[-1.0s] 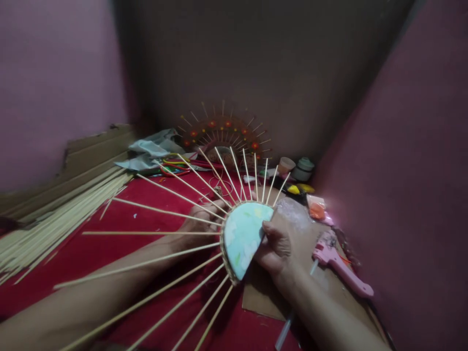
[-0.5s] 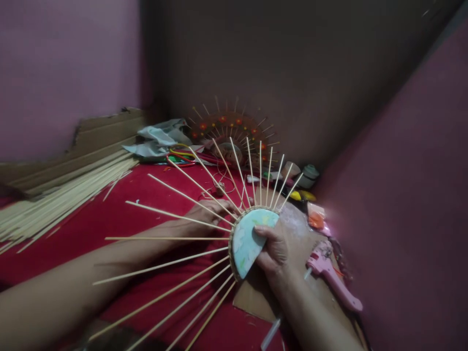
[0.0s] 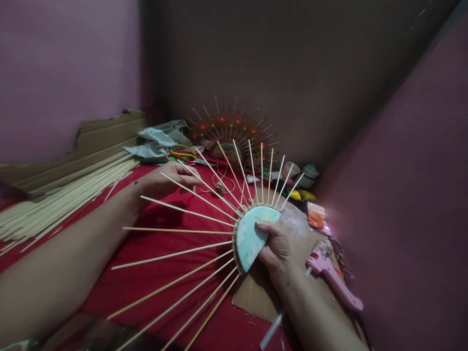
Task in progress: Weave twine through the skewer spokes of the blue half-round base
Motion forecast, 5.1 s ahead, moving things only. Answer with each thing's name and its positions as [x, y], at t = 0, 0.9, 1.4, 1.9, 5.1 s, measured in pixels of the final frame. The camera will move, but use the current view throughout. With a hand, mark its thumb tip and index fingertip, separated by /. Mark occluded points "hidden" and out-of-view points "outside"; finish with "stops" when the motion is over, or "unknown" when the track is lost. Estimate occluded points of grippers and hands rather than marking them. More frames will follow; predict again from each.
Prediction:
blue half-round base with skewer spokes: [253, 232] [253, 229] [255, 228] [259, 226] [263, 220]
tan twine with small coiled bundle: [219, 188] [209, 190] [205, 192] stops
left hand: [201, 182]/[199, 186] [177, 170]/[172, 177] unknown
right hand: [256, 226]/[260, 216] [257, 223]/[261, 213] [259, 222]/[263, 211] [264, 221]/[267, 208] [266, 221]/[269, 209]

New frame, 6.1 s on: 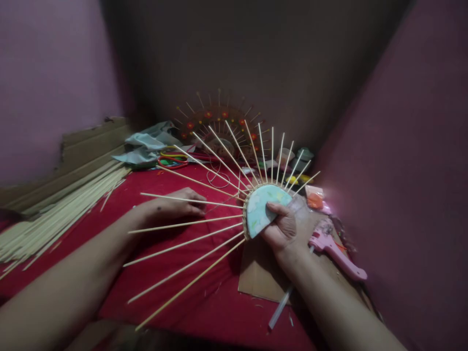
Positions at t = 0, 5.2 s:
right hand: [267, 206]/[270, 192] [251, 211]/[248, 200]

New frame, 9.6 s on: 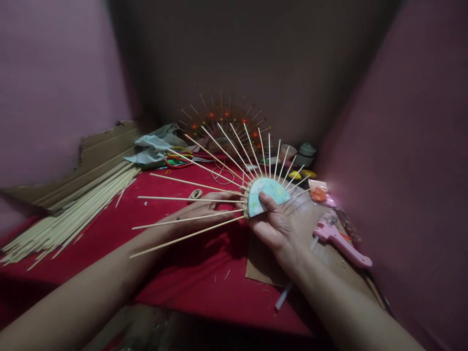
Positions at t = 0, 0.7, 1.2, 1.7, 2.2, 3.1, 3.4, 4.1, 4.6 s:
blue half-round base with skewer spokes: [263, 193] [267, 192] [268, 190] [271, 191] [270, 191] [272, 190] [273, 189] stops
tan twine with small coiled bundle: [195, 195] [235, 202] [236, 207] [231, 201] [230, 202] [229, 203] [232, 200] [228, 206] [228, 205]
left hand: [237, 216]/[245, 199] [218, 211]/[229, 197] [226, 205]/[223, 210] [205, 212]/[216, 200] [200, 201]/[205, 198] [208, 207]/[206, 211] [209, 199]/[209, 204] [206, 208]/[200, 215] [208, 208]/[201, 214]
right hand: [258, 194]/[260, 187] [262, 194]/[263, 186] [264, 194]/[262, 188] [268, 191]/[268, 183] [267, 193]/[267, 185] [268, 191]/[268, 184] [268, 192]/[268, 185] [269, 191]/[268, 184] [273, 191]/[272, 182]

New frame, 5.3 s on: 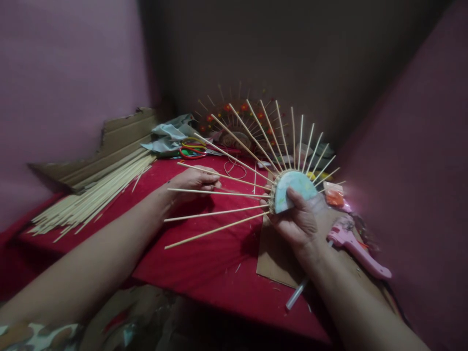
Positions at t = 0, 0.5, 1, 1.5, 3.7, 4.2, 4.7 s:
blue half-round base with skewer spokes: [290, 187] [290, 188] [288, 189] [289, 187] [274, 196] [269, 199] [267, 200]
tan twine with small coiled bundle: [241, 193] [205, 178] [207, 180] [211, 179] [234, 197] [233, 199] [232, 195]
left hand: [222, 184]/[217, 182] [170, 157]/[172, 159] unknown
right hand: [286, 190]/[287, 182] [285, 189]/[285, 182] [282, 190]/[284, 183] [284, 187]/[286, 182] [267, 200]/[266, 196] [262, 201]/[261, 197] [260, 203]/[257, 199]

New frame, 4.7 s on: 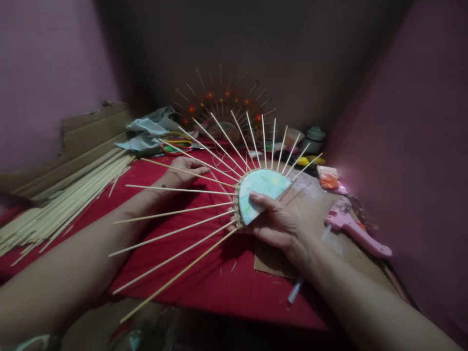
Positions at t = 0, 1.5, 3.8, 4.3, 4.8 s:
blue half-round base with skewer spokes: [258, 190] [266, 186] [269, 184] [260, 193] [257, 196]
tan twine with small coiled bundle: [223, 189] [175, 196] [174, 194] [199, 190] [219, 188]
left hand: [210, 171]/[207, 173] [185, 165]/[183, 169] [172, 163]/[168, 166] unknown
right hand: [251, 194]/[248, 191] [259, 189]/[258, 182] [260, 187]/[256, 185] [256, 199]/[245, 195] [253, 204]/[239, 203]

